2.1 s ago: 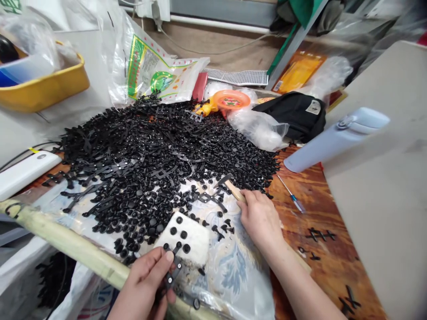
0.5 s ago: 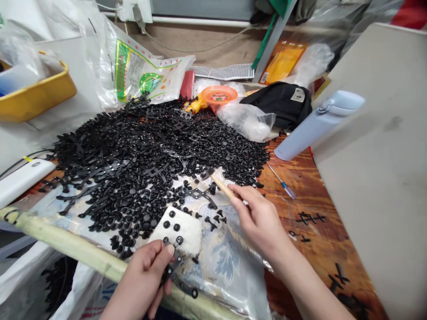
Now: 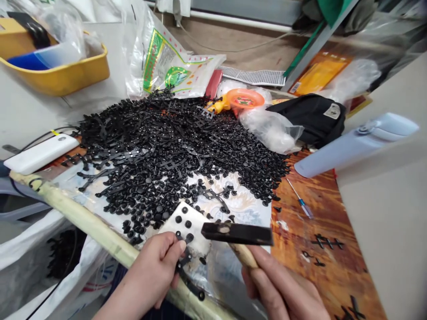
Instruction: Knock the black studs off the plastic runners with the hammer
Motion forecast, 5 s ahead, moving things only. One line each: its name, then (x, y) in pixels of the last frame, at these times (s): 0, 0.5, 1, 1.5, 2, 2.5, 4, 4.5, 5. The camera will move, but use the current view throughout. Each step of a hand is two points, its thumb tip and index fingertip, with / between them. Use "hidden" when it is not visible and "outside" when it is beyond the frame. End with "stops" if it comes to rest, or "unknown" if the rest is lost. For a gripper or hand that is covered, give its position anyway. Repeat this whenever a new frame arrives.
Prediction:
wooden-handled hammer: (242, 251) (224, 240) (228, 232) (225, 234) (225, 233) (214, 247) (210, 214) (211, 213) (217, 225)
black plastic runner: (182, 269) (180, 270) (180, 264) (181, 264) (181, 265) (180, 266) (183, 271) (189, 263) (156, 258)
left hand: (190, 239)/(177, 259) (189, 237)/(179, 258) (188, 235)/(181, 260) (187, 237)/(181, 257) (188, 238)/(180, 259) (186, 240)/(176, 258) (189, 249)/(180, 266) (175, 307)/(185, 258) (176, 236)/(169, 256)
right hand: (244, 271)/(229, 238) (240, 260)/(225, 230) (241, 250)/(226, 225) (239, 253)/(224, 227) (240, 251)/(223, 226) (234, 269)/(218, 237) (200, 230)/(201, 229) (192, 235)/(195, 232) (221, 236)/(214, 242)

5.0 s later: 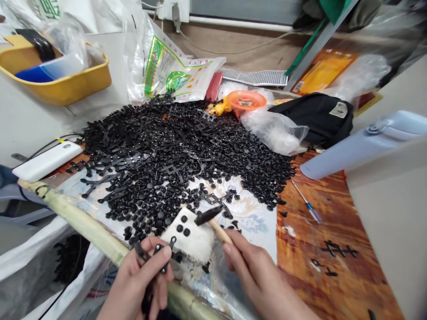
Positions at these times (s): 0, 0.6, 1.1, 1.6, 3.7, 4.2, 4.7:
wooden-handled hammer: (220, 231) (217, 238) (217, 237) (204, 235) (207, 221) (210, 231) (210, 229)
black plastic runner: (156, 267) (173, 251) (173, 250) (170, 251) (177, 276) (166, 265) (168, 264)
left hand: (177, 243)/(170, 264) (192, 231)/(182, 250) (190, 230)/(177, 248) (187, 229)/(176, 242) unknown
right hand: (223, 243)/(217, 249) (226, 254)/(215, 253) (229, 258)/(214, 229) (223, 257)/(205, 228) (187, 235)/(193, 239) (212, 244)/(211, 251) (213, 241)/(212, 252)

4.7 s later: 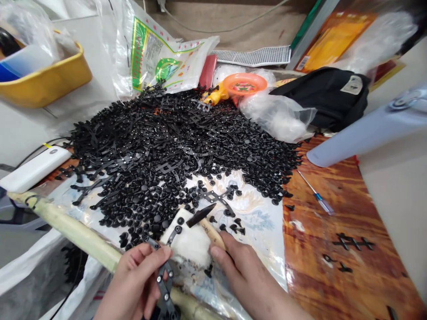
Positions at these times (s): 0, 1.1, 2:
wooden-handled hammer: (211, 231) (197, 237) (209, 209)
black plastic runner: (164, 276) (166, 276) (175, 258)
left hand: (172, 243)/(163, 271) (173, 243)/(163, 269) (183, 248)/(162, 268)
right hand: (214, 246)/(213, 255) (215, 252)/(199, 226) (210, 222)/(209, 234)

